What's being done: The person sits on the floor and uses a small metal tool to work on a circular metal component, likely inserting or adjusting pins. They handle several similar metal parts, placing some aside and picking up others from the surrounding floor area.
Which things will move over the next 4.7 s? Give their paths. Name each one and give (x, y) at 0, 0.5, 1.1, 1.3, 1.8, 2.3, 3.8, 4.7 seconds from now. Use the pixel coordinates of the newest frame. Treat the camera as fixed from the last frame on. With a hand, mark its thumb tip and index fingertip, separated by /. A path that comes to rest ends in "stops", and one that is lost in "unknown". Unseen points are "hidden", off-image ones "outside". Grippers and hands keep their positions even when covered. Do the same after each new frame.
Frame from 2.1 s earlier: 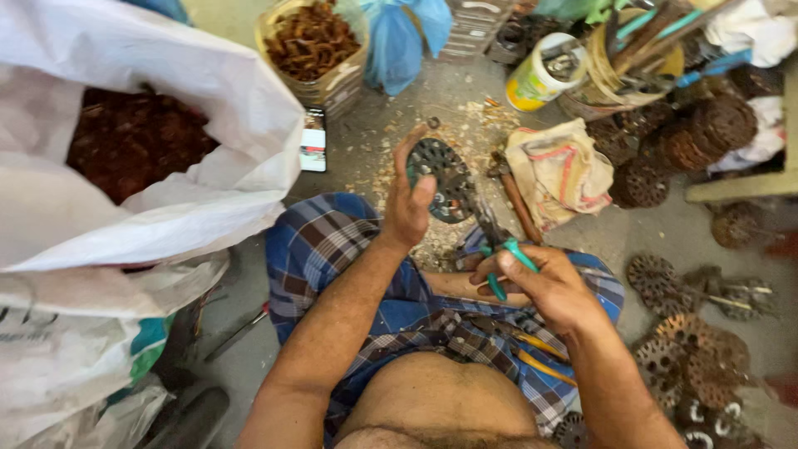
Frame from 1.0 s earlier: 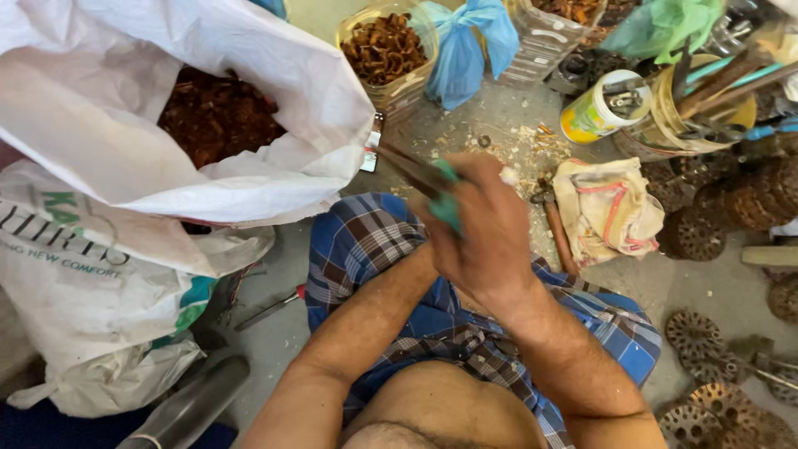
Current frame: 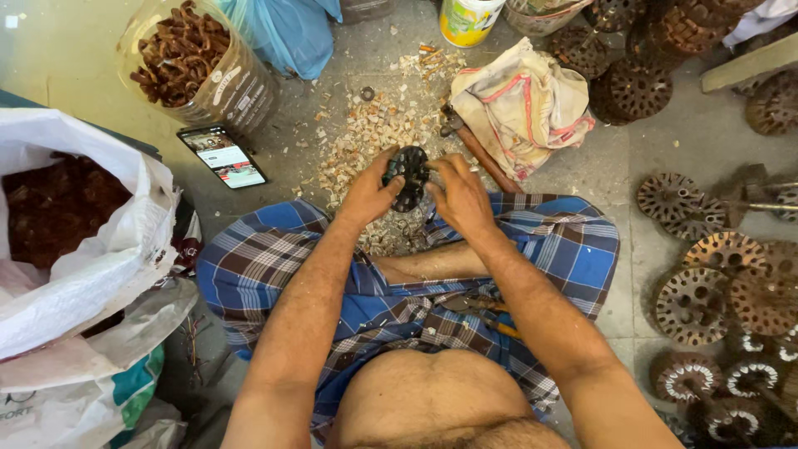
dark slotted metal stator disc: (407, 177) (402, 174) (404, 177) (401, 173) (402, 179) (400, 164) (406, 158) (407, 152)
cream cloth with red stripes: (521, 110) (521, 110) (521, 110) (521, 110) (521, 110) (521, 110) (521, 110) (634, 58)
left hand: (401, 179)/(393, 145) (380, 170)/(388, 159) (373, 150)/(382, 153) (391, 160)/(386, 169) (392, 175)/(384, 177) (391, 179)/(382, 168) (395, 159)/(377, 167) (399, 157)/(385, 157)
right hand: (428, 189)/(432, 166) (403, 197)/(399, 163) (403, 194)/(404, 165) (400, 195)/(403, 161) (446, 200)/(451, 188) (471, 180)/(472, 168) (578, 197)/(589, 182) (659, 99)/(702, 81)

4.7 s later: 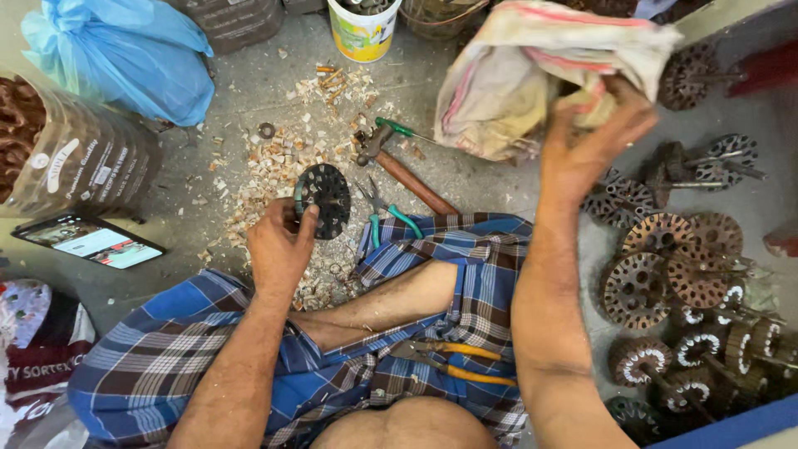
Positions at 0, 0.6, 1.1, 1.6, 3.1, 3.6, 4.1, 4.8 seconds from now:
dark slotted metal stator disc: (322, 201) (317, 200) (322, 201) (320, 198) (321, 199) (323, 209) (321, 217) (328, 210)
cream cloth with red stripes: (542, 77) (488, 112) stops
small green-handled screwdriver: (405, 131) (407, 140) (376, 184) (335, 194) (323, 211) (335, 219) hidden hidden
left hand: (313, 209)/(298, 211) (306, 206)/(291, 185) (307, 203)/(293, 184) (306, 200)/(294, 181) (310, 212)/(298, 190) (311, 213)/(301, 193) (314, 214)/(303, 193) (319, 212)/(309, 190)
right hand: (578, 107)/(617, 86) (415, 151)/(423, 133) (371, 200)/(358, 192) (339, 208)/(335, 191) (320, 211)/(312, 193) (335, 220)/(336, 206) (326, 201)/(337, 198) (352, 203)/(349, 197)

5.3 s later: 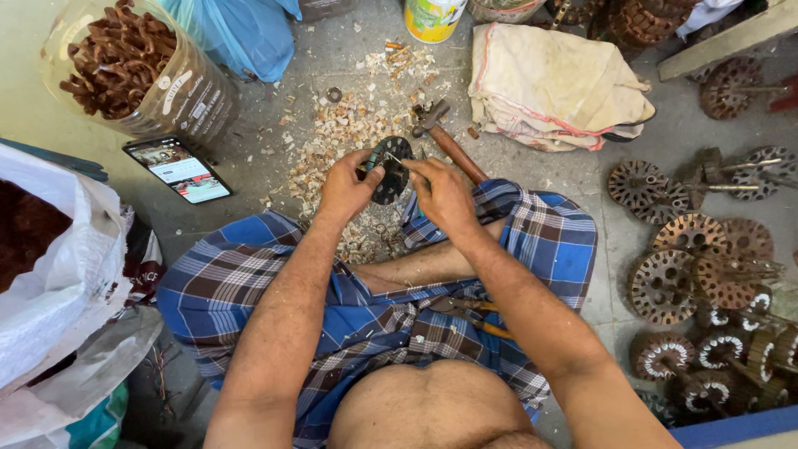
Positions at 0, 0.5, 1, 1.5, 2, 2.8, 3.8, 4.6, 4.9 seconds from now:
small green-handled screwdriver: (407, 168) (395, 178) (392, 179) (400, 171) (408, 163) (406, 167) hidden (408, 180) (411, 189)
right hand: (412, 177)/(403, 162) (393, 178)/(389, 166) (393, 182)/(388, 165) (417, 172)/(400, 161) (419, 172)/(405, 159) (417, 177)/(409, 162) (417, 141)/(410, 144) (401, 185)/(399, 174) (403, 175)/(397, 167)

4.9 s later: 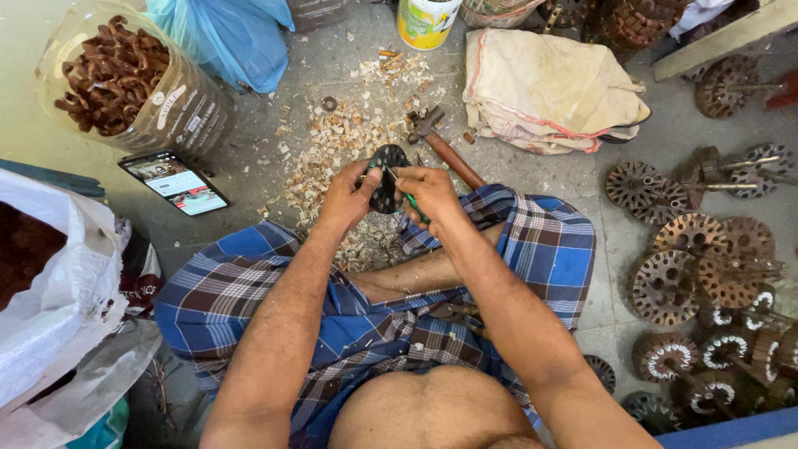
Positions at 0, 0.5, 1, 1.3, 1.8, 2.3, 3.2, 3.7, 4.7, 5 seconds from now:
small green-handled screwdriver: (407, 195) (393, 179) (394, 176) (396, 175) (399, 173) (412, 172) (386, 179) (391, 177) (402, 172) (393, 175)
right hand: (399, 180)/(392, 172) (394, 179)/(392, 164) (395, 181)/(392, 171) (389, 179)/(389, 161) (400, 177)/(393, 164) (411, 171)/(406, 158) (381, 176)/(380, 158) (401, 163)/(409, 163) (399, 180)/(395, 169) (394, 183)/(391, 173)

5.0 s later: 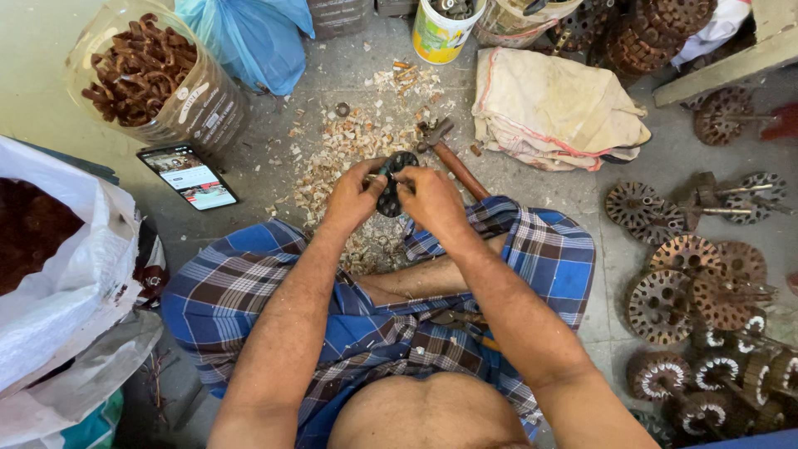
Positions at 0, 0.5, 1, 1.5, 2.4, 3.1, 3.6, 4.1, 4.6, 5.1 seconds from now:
small green-handled screwdriver: (399, 182) (411, 188) (408, 184) (404, 180) hidden (417, 199) (414, 188) (410, 177) (410, 183) hidden
right hand: (399, 189)/(397, 180) (407, 190)/(405, 177) (394, 181)/(396, 164) (399, 181)/(394, 171) (397, 184)/(399, 169) (414, 200)/(416, 185) (420, 191)/(415, 186) (421, 186)/(412, 175) (418, 190)/(411, 183) (398, 184)/(401, 180)

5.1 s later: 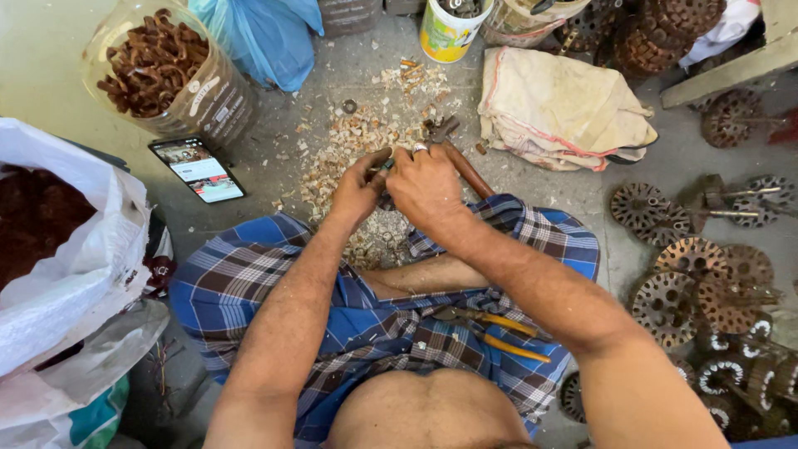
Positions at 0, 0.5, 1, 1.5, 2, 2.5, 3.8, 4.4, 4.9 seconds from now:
dark slotted metal stator disc: (389, 182) (398, 184) (404, 187) (400, 182) (402, 180) (404, 175) (402, 183) stops
small green-handled screwdriver: hidden hidden hidden (423, 187) (406, 179) (399, 189) hidden hidden (418, 168)
right hand: (401, 182)/(404, 179) (414, 172)/(421, 174) (424, 200)/(419, 192) (419, 196)/(419, 178) (402, 183)/(401, 164) (392, 187)/(400, 162) (428, 167)/(430, 169) (447, 170)/(426, 169) (432, 179)/(422, 173)

